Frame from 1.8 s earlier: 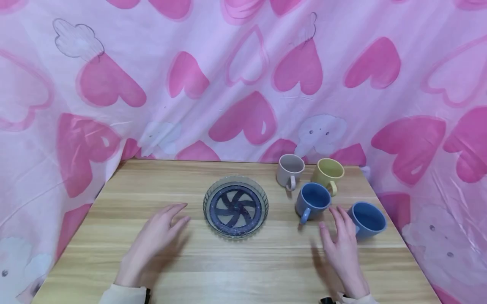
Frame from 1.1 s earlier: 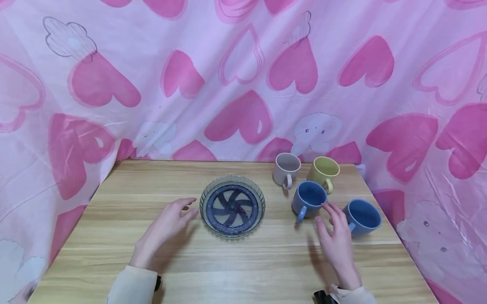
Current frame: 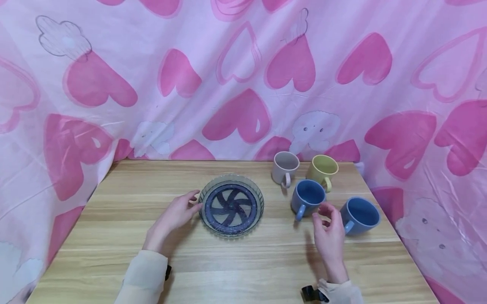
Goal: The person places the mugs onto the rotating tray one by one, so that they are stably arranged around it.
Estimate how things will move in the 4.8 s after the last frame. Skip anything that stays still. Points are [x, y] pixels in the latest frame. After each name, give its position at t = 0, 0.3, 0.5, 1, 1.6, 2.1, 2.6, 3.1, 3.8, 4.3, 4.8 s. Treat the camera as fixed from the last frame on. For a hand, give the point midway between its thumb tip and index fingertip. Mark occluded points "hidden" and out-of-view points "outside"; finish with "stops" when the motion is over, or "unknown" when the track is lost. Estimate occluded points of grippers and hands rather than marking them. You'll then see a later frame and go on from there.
right hand: [321, 210] [320, 211] [320, 211] [312, 212] [307, 212] [302, 212] [299, 215] [300, 217] [308, 220] [310, 220] [311, 217]

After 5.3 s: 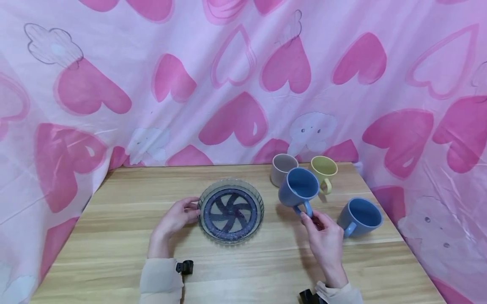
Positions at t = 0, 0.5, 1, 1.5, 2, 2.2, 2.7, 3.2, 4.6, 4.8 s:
blue mug: [299, 187] [280, 180] [257, 178] [242, 177] [235, 175] [234, 175] [232, 176] [228, 184] stops
right hand: [305, 214] [290, 207] [272, 199] [259, 194] [254, 188] [253, 187] [252, 187] [250, 190] [248, 182] [248, 181]

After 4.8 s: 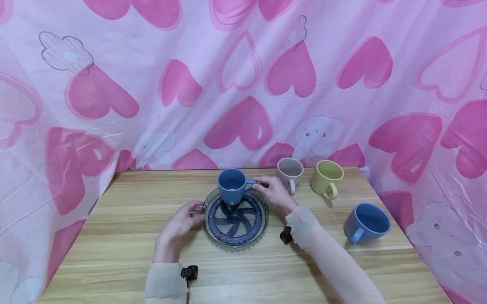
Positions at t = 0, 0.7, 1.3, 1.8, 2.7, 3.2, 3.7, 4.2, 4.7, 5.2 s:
right hand: [252, 185] [254, 181] [269, 181] [292, 188] [322, 202] [334, 210] [354, 225] [364, 233] [364, 237] [359, 239]

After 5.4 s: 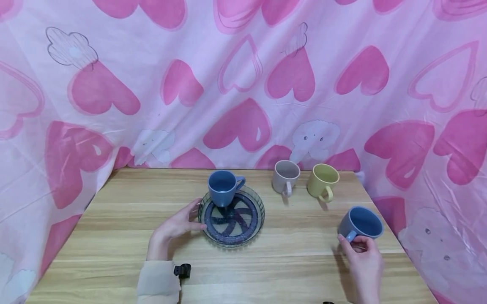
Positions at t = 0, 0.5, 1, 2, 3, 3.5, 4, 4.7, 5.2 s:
blue mug: [360, 225] [358, 222] [356, 219] [353, 210] [316, 191] [294, 179] [274, 177] [268, 177] [260, 179]
right hand: [349, 240] [357, 242] [362, 242] [364, 235] [331, 213] [310, 198] [292, 194] [285, 193] [276, 194]

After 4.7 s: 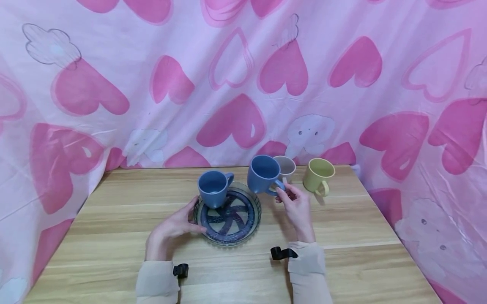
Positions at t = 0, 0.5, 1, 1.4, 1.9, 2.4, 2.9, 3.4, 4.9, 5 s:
blue mug: [263, 174] [256, 176] [248, 180] [243, 183] [241, 187] [241, 187] [240, 187] stops
right hand: [281, 190] [272, 190] [265, 192] [261, 194] [260, 195] [261, 194] [264, 193] [272, 196] [321, 191] [323, 190]

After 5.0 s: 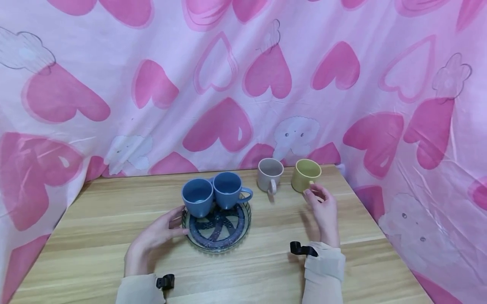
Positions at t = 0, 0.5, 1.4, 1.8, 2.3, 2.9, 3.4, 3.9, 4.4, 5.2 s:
right hand: [310, 190] [317, 187] [317, 190] [316, 190] [316, 190] [316, 190] [314, 190] [312, 191] [315, 190] [322, 187]

